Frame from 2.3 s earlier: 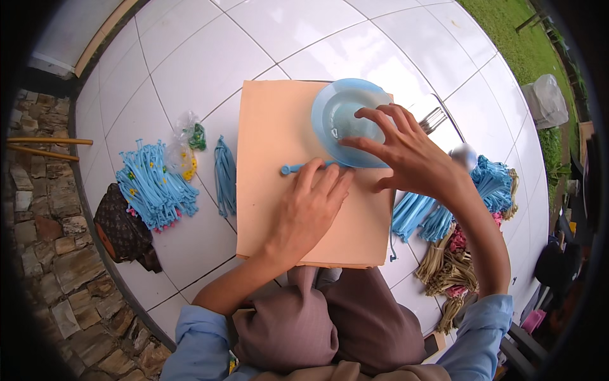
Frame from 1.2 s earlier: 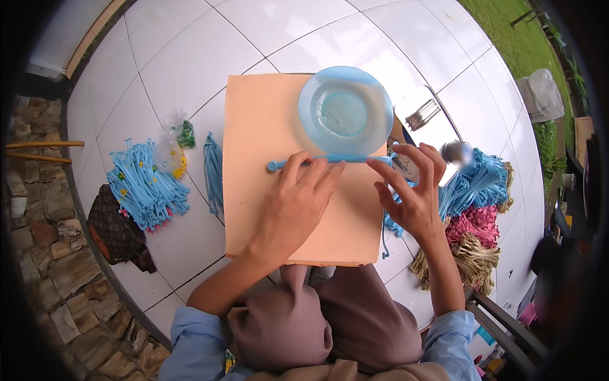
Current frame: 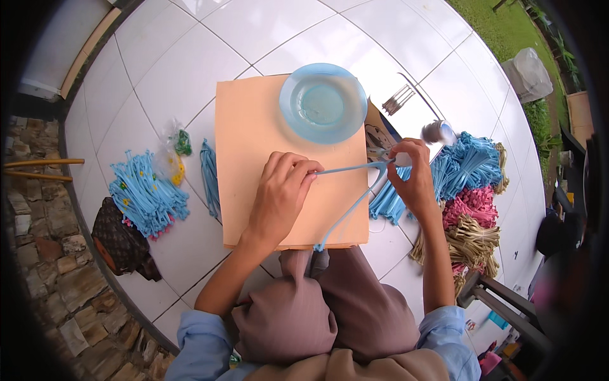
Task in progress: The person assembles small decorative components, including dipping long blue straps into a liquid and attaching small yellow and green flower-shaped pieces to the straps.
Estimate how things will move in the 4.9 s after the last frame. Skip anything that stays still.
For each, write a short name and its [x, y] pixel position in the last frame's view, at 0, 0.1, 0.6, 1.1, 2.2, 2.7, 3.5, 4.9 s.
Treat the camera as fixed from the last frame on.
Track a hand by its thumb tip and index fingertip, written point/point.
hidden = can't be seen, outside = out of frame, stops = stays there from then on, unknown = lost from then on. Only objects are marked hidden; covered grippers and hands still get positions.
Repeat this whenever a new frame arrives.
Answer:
long blue strap with knobbed ends: [377, 166] [401, 187] [142, 205] [203, 173] hidden hidden hidden hidden
long blue strap with knobbed ends: hidden hidden hidden hidden hidden [395, 193] [468, 188] [493, 179]
left hand: [310, 176]/[314, 166] [317, 192]/[321, 184] [198, 252]/[143, 173] [207, 190]/[200, 178] [437, 195]/[425, 141] [384, 220]/[386, 204] [433, 198]/[423, 174] [448, 177]/[445, 183]
right hand: [392, 164]/[398, 147] [422, 180]/[440, 165] [95, 159]/[92, 83] [195, 204]/[205, 181] [450, 137]/[446, 115] [393, 198]/[402, 195] [467, 206]/[484, 197] [479, 181]/[484, 176]

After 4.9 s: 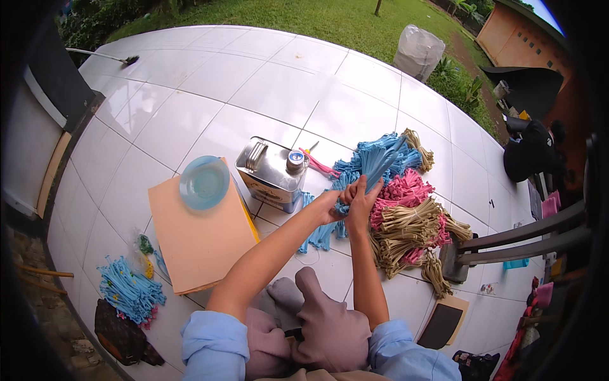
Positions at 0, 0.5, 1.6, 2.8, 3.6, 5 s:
long blue strap with knobbed ends: [379, 167] [363, 178] [371, 174] [270, 180] [275, 186] [252, 179]
left hand: [344, 190]/[347, 196] [328, 192]/[328, 203] [322, 196]/[319, 203] [269, 198]/[267, 189] [263, 196]/[277, 201] [239, 172]/[243, 155]
right hand: [363, 177]/[372, 169] [343, 197]/[355, 191] [361, 196]/[374, 188] [271, 213]/[295, 173] [292, 196]/[311, 170] [274, 211]/[291, 170]

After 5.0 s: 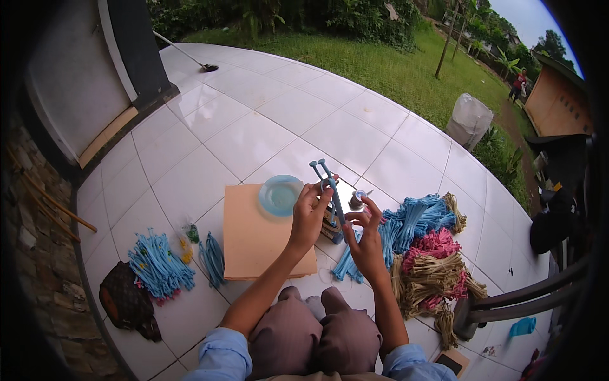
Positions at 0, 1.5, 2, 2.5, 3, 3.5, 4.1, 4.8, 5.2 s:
long blue strap with knobbed ends: [335, 198] [404, 193] [345, 198] [357, 221] [359, 234] [324, 229] [312, 224] stops
left hand: [329, 190]/[331, 179] [387, 218]/[378, 213] [351, 205]/[373, 195] [335, 199]/[345, 177] [297, 201]/[305, 182] [272, 237]/[277, 231] [263, 237]/[278, 228] [264, 237]/[278, 230] [272, 242]/[285, 227]
right hand: [343, 226]/[364, 198] [414, 189]/[467, 130] [356, 218]/[383, 184] [366, 222]/[391, 193] [374, 227]/[412, 188] [327, 230]/[344, 189] [318, 223]/[326, 185] stops

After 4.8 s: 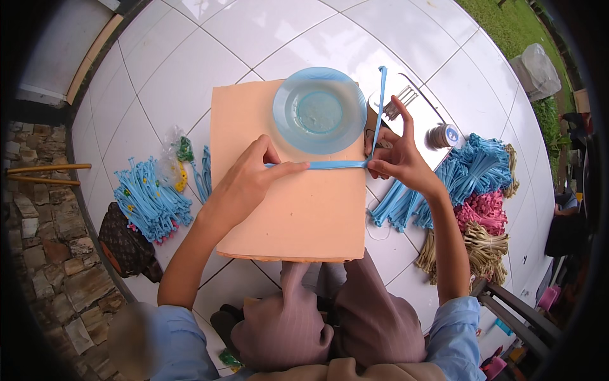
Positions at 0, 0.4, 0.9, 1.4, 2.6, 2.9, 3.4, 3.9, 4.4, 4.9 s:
long blue strap with knobbed ends: [365, 164] [364, 163] [363, 164] [334, 163] [353, 164] [356, 163] [361, 162] [331, 163] [321, 159] [355, 164]
left hand: [278, 180]/[303, 168] [292, 188]/[317, 165] [294, 190]/[331, 165] [298, 190]/[331, 167] [296, 189]/[334, 165] [295, 188]/[333, 166] [292, 178]/[315, 161] [292, 182]/[315, 168] [295, 179]/[319, 166] [295, 184]/[319, 166]
right hand: [372, 162]/[393, 99] [371, 163]/[391, 102] [376, 163]/[388, 103] [345, 148]/[319, 120] [367, 179]/[349, 163] [367, 179]/[347, 164] [367, 152]/[379, 132] [322, 161]/[319, 124] [318, 156]/[314, 130] [362, 182]/[349, 165]

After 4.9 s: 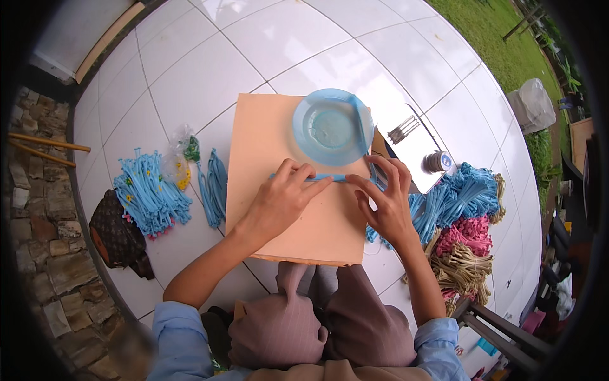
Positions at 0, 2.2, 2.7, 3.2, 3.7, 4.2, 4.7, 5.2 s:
long blue strap with knobbed ends: [360, 179] [520, 227] [491, 293] [474, 201] [527, 203] [396, 206] [383, 192] [370, 173]
left hand: [303, 193]/[328, 178] [488, 241]/[519, 198] [455, 279]/[440, 261] [468, 223]/[453, 213] [310, 267]/[299, 198] [344, 222]/[345, 217] [313, 199]/[332, 193] [301, 178]/[316, 169]
right hand: [363, 196]/[355, 179] [544, 266]/[553, 172] unknown

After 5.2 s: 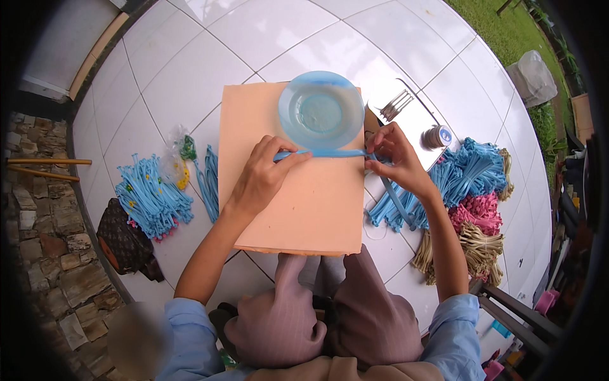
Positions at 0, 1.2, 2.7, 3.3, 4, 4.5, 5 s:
long blue strap with knobbed ends: [364, 154] [362, 154] [350, 153] [358, 153] [385, 182] [206, 263] [174, 195]
left hand: [292, 166]/[307, 155] [290, 163]/[306, 155] [299, 175]/[320, 159] [299, 171]/[326, 153] [315, 185]/[317, 180] [262, 292]/[162, 160] [185, 202]/[185, 190]
right hand: [367, 164]/[377, 144] [361, 175]/[368, 154] [330, 150]/[326, 120] [356, 174]/[345, 154] [393, 178]/[401, 159] unknown

